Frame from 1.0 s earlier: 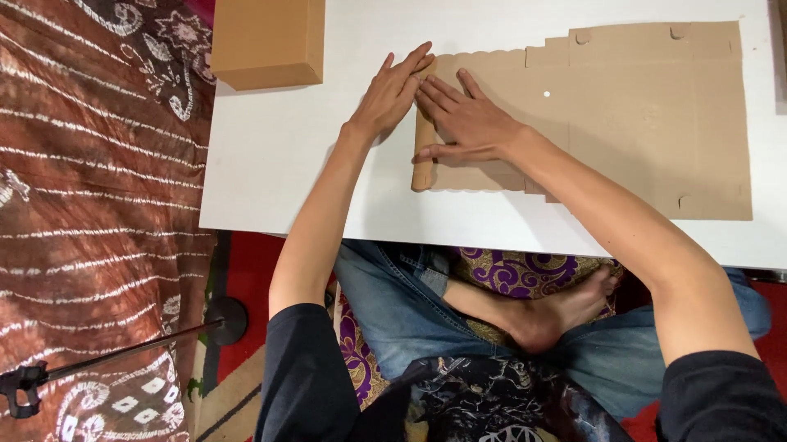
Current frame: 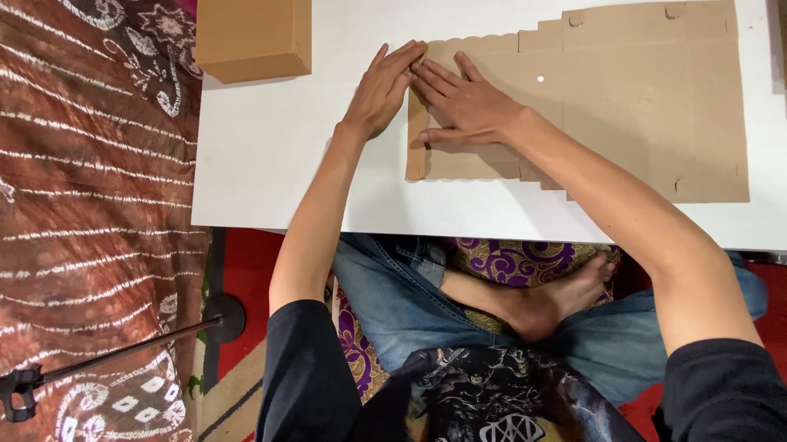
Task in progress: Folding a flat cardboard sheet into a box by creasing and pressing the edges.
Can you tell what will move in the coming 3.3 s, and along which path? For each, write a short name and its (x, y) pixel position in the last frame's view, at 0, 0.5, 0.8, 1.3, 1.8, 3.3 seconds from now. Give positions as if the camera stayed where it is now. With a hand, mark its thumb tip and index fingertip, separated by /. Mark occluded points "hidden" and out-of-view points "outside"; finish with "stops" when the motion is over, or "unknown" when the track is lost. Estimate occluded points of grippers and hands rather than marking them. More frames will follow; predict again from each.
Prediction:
left hand: (406, 70)/(427, 47) (407, 92)/(431, 61) (405, 155)/(432, 125) (409, 109)/(431, 77) (402, 91)/(426, 56) (427, 140)/(427, 101)
right hand: (415, 144)/(409, 75) (422, 231)/(404, 171) (421, 230)/(405, 173) (421, 232)/(403, 172) (422, 202)/(402, 148) (411, 228)/(410, 174)

